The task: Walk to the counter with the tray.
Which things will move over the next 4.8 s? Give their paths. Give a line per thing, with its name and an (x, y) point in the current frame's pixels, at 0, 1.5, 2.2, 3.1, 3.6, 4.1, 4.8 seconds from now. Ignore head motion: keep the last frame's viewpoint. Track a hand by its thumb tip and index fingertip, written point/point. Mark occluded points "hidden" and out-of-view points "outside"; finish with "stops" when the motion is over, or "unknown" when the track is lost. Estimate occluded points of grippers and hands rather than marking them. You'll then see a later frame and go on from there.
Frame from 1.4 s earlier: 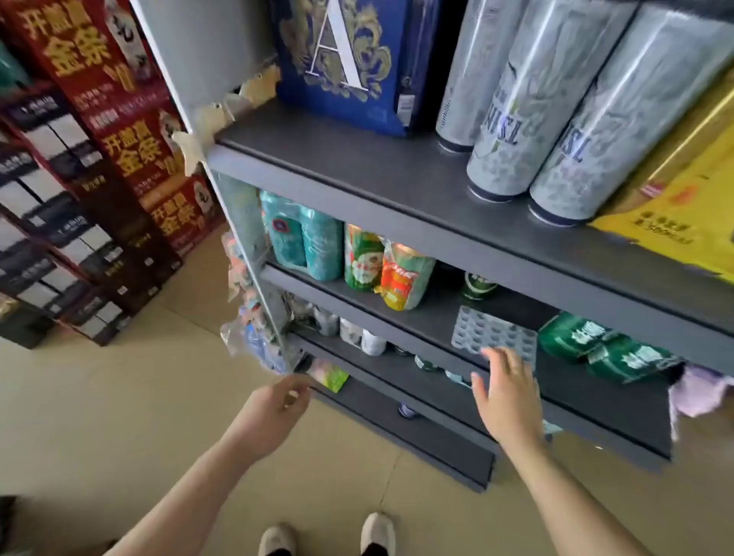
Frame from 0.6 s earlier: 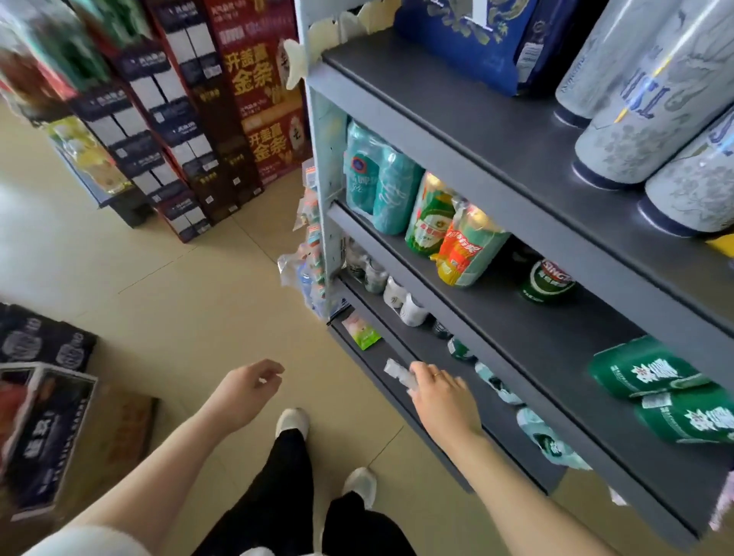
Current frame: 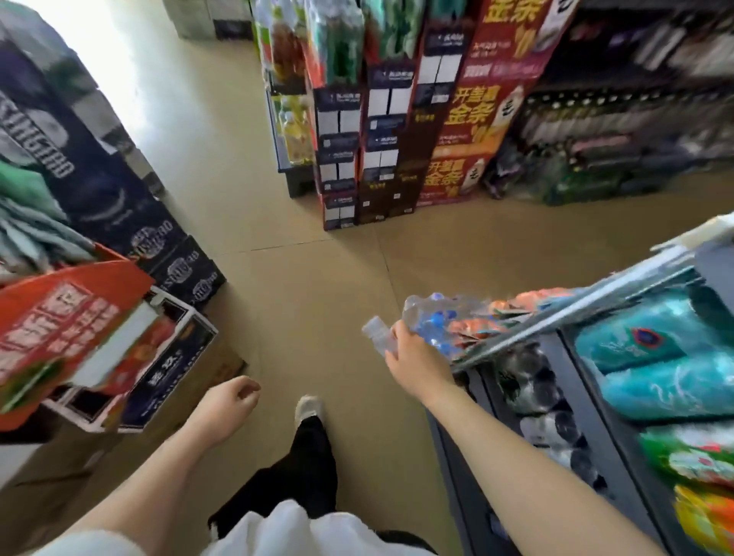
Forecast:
clear plastic tray with holes: (381, 337) (186, 4) outside outside outside outside outside
left hand: (258, 392)/(263, 388) (140, 58)/(142, 65) outside outside outside outside outside
right hand: (390, 347)/(397, 340) (196, 16)/(199, 15) outside outside outside outside outside

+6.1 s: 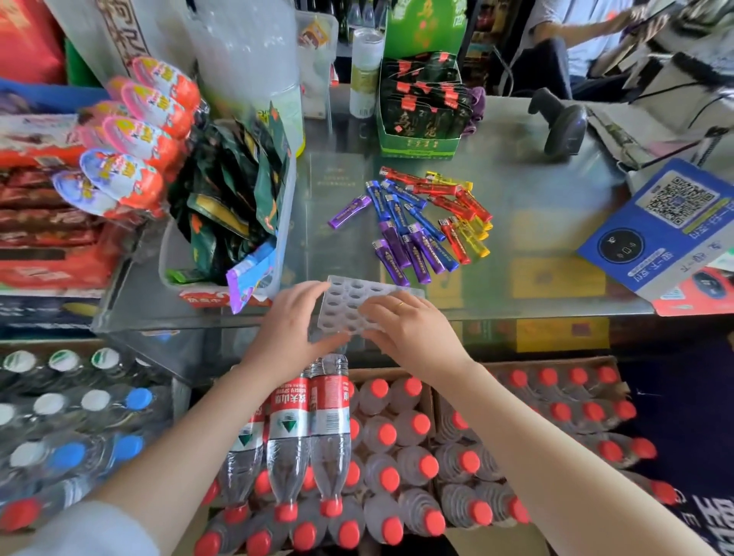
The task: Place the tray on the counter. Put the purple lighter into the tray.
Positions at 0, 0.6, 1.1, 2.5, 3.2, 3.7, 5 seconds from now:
clear plastic tray with holes: (365, 307) (374, 310) (396, 303) (397, 302) (382, 306) (395, 304) (375, 293)
purple lighter: (390, 263) (390, 263) (395, 237) (355, 268) (350, 274) (348, 262) (334, 261)
purple lighter: (415, 259) hidden hidden (414, 248) (389, 265) (353, 281) (336, 279)
purple lighter: (350, 211) (350, 211) (350, 211) (350, 211) (350, 211) (350, 211) (379, 240)
left hand: (356, 335)/(330, 280) (369, 340)/(342, 270) (393, 329)/(365, 268) (369, 333)/(352, 267) (375, 335)/(348, 286) (373, 332)/(349, 281) (366, 321)/(331, 277)
right hand: (368, 330)/(365, 316) (396, 264)/(407, 263) (405, 253)/(407, 252) (431, 245)/(427, 237) (378, 278)/(389, 267) (353, 291)/(362, 280) (368, 252)/(367, 246)

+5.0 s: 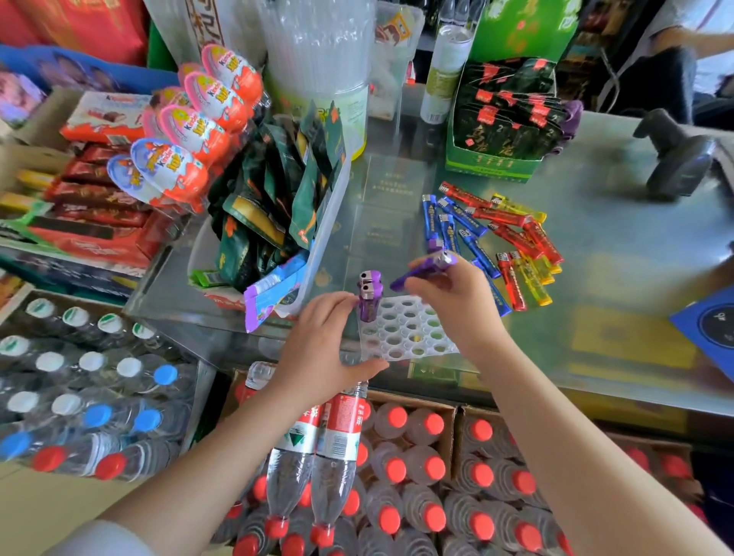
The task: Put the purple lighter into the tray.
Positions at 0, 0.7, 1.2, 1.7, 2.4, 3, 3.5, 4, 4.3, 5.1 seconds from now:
clear plastic tray with holes: (406, 328) (419, 326) (406, 329) (411, 329) (423, 323) (426, 321) (425, 331) (422, 328) (418, 323) (432, 315)
purple lighter: (369, 282) (376, 275) (376, 275) (375, 276) (378, 270) (377, 269) (381, 274) (376, 273) (382, 269) (382, 268)
purple lighter: (368, 302) (374, 293) (377, 287) (376, 288) (378, 282) (375, 280) (381, 286) (375, 285) (383, 281) (383, 278)
purple lighter: (422, 271) (389, 303) (377, 310) (376, 310) (376, 302) (375, 293) (381, 298) (376, 296) (384, 293) (385, 291)
purple lighter: (436, 246) (436, 246) (436, 246) (427, 254) (412, 323) (387, 333) (392, 340) (388, 341) (398, 337) (391, 333)
purple lighter: (486, 306) (486, 306) (486, 306) (486, 306) (486, 306) (486, 306) (486, 306) (497, 317) (488, 355) (416, 365)
left hand: (390, 359)/(363, 299) (393, 359)/(371, 298) (392, 359)/(367, 298) (391, 360)/(366, 297) (395, 352)/(371, 297) (389, 349)/(372, 293) (392, 358)/(371, 293) (394, 357)/(372, 294) (405, 355)/(373, 300) (396, 355)/(373, 291)
right hand: (406, 282)/(406, 276) (380, 315)/(393, 298) (416, 310)/(414, 292) (439, 269)/(437, 262) (393, 319)/(398, 321) (380, 326)/(380, 291) (484, 297)/(482, 290) (491, 305)/(484, 306) (423, 327)/(427, 317) (391, 334)/(405, 330)

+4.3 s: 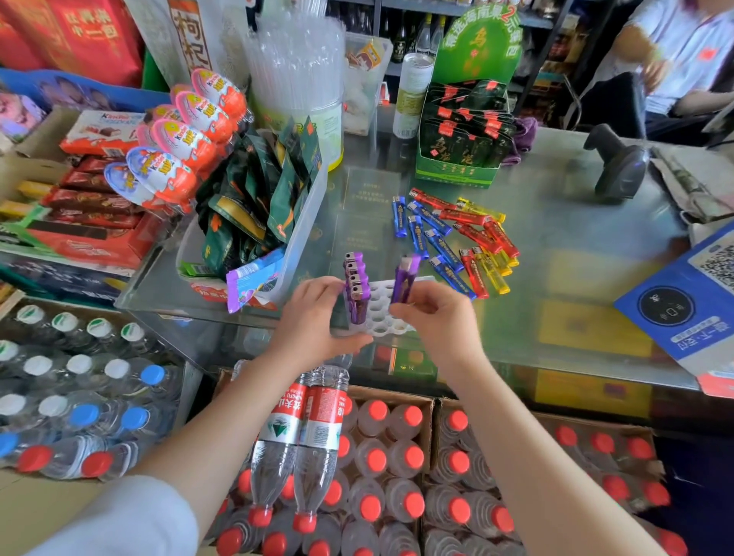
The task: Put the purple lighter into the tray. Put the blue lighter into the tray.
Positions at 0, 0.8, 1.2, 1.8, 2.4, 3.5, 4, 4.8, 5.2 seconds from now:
clear plastic tray with holes: (388, 310) (401, 301) (402, 301) (399, 302) (412, 306) (415, 303) (416, 301) (401, 306) (404, 308)
purple lighter: (354, 261) (355, 260) (356, 259) (355, 258) (373, 262) stops
purple lighter: (356, 272) (356, 269) (357, 269) (356, 268) (372, 273) stops
purple lighter: (357, 283) (357, 281) (359, 280) (357, 278) (373, 284) stops
purple lighter: (358, 304) (355, 300) (358, 298) (359, 288) (373, 292) stops
purple lighter: (404, 282) (365, 308) (368, 310) (364, 306) (380, 303) (382, 298) stops
blue lighter: (453, 277) (453, 277) (453, 277) (448, 269) (451, 239) (401, 253) (402, 250) (402, 244) (404, 240)
blue lighter: (443, 249) (443, 249) (443, 249) (443, 249) (443, 249) (443, 249) (432, 232) (399, 270) (398, 268)
left hand: (375, 336)/(348, 291) (367, 336)/(348, 284) (363, 339)/(345, 286) (372, 336)/(360, 273) (380, 334)/(373, 275) stops
right hand: (391, 311)/(393, 300) (363, 318)/(377, 317) (361, 322)/(378, 323) (456, 281)/(452, 271) (425, 262)/(435, 257) (423, 263)/(425, 240) (435, 249)/(439, 247) (385, 286)/(393, 281) (394, 280)/(400, 277)

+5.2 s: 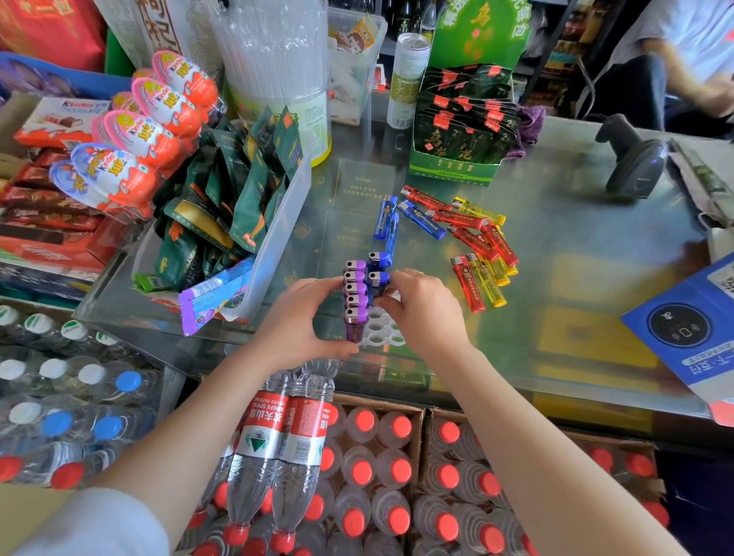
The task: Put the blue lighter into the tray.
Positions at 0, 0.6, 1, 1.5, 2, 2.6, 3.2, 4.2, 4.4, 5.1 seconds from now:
clear plastic tray with holes: (388, 323) (386, 319) (389, 305) (389, 304) (387, 310) (388, 308) (390, 304) (386, 293) (385, 293) (395, 288)
purple lighter: (356, 269) (350, 267) (345, 261) (345, 259) (347, 260) (350, 261) (347, 256) stops
purple lighter: (354, 280) (352, 279) (345, 271) (345, 269) (347, 270) (348, 270) (348, 266) stops
purple lighter: (356, 291) (353, 290) (345, 282) (345, 281) (347, 281) (348, 281) stops
purple lighter: (356, 304) (353, 302) (347, 294) (346, 293) (347, 292) (349, 293) (352, 288) (356, 293) (357, 293) (354, 288)
purple lighter: (354, 323) (352, 322) (346, 313) (346, 313) (347, 313) (349, 313) (353, 307) stops
blue lighter: (377, 263) (373, 262) (366, 252) (366, 251) (367, 254) (367, 255) (367, 250) (362, 247) stops
blue lighter: (377, 285) (375, 278) (364, 272) (363, 269) (365, 276) (363, 274) (367, 262) (366, 257) stops
blue lighter: (391, 234) (391, 234) (391, 234) (395, 228) (414, 264) (372, 292) (367, 285) (368, 271) (366, 271) (369, 265)
blue lighter: (422, 219) (422, 219) (422, 219) (422, 219) (422, 219) (422, 219) (422, 219) (409, 265) (397, 280) (377, 285)
left hand: (362, 346)/(356, 284) (360, 341)/(355, 283) (354, 333)/(344, 274) (351, 330)/(344, 272) (354, 335)/(346, 271) (357, 339)/(350, 276) (361, 333)/(349, 274) (362, 332)/(342, 266) stops
right hand: (378, 291)/(386, 288) (366, 292)/(377, 278) (405, 257)/(389, 242) (409, 239)/(402, 230) (411, 271)/(401, 269) (374, 298)/(380, 300) (404, 271)/(397, 261) (395, 276)/(401, 272) (381, 296)/(385, 287) (365, 300)/(382, 293)

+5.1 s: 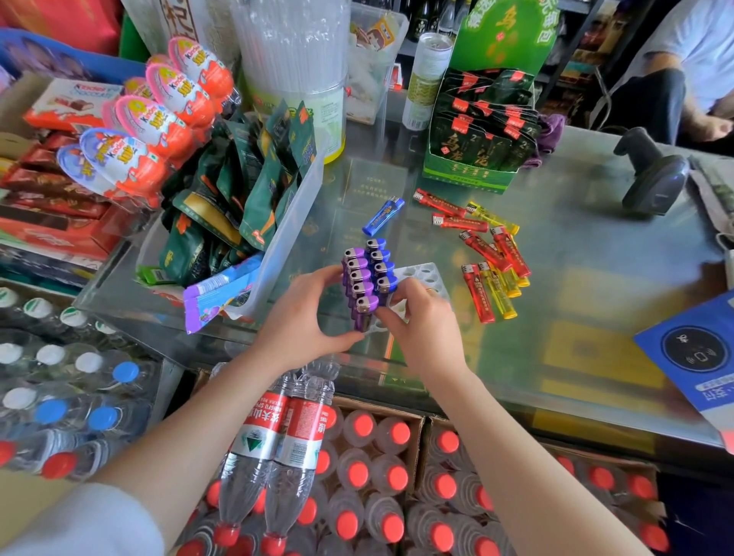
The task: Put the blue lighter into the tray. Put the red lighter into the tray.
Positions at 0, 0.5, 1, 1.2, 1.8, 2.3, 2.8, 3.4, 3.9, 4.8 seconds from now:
clear plastic tray with holes: (404, 293) (400, 299) (402, 296) (403, 296) (400, 297) (400, 295) (402, 296) (401, 293) (409, 307) (407, 317)
purple lighter: (353, 257) (353, 251) (354, 251) (354, 250) (352, 251) (354, 250) (354, 249) (354, 250) (367, 255) (374, 260)
blue lighter: (376, 248) (377, 245) (377, 245) (377, 244) (376, 245) (376, 244) (377, 244) (377, 244) (390, 251) (394, 256)
blue lighter: (380, 259) (379, 257) (379, 257) (379, 256) (377, 256) (377, 255) (379, 255) (378, 255) (389, 261) (392, 271)
blue lighter: (383, 217) (383, 217) (389, 208) (402, 225) (395, 299) (394, 309) (385, 303) (382, 300) (387, 308) (391, 316)
red lighter: (478, 293) (478, 293) (478, 293) (478, 293) (478, 293) (478, 293) (478, 293) (478, 293) (466, 283) (410, 271)
left hand: (367, 334)/(353, 268) (362, 327)/(352, 265) (359, 325)/(354, 260) (361, 325)/(355, 259) (364, 325)/(364, 263) (360, 328)/(354, 267) (364, 329)/(357, 266) (367, 326)/(362, 277) (383, 334)/(373, 278) (373, 343)/(371, 276)
right hand: (373, 305)/(390, 298) (405, 231)/(390, 212) (406, 227)/(399, 225) (418, 237)/(413, 213) (384, 314)/(390, 314) (380, 318)/(384, 308) (378, 315)/(390, 305) (378, 319)/(392, 305) (478, 299)/(481, 295) (408, 286)/(404, 271)

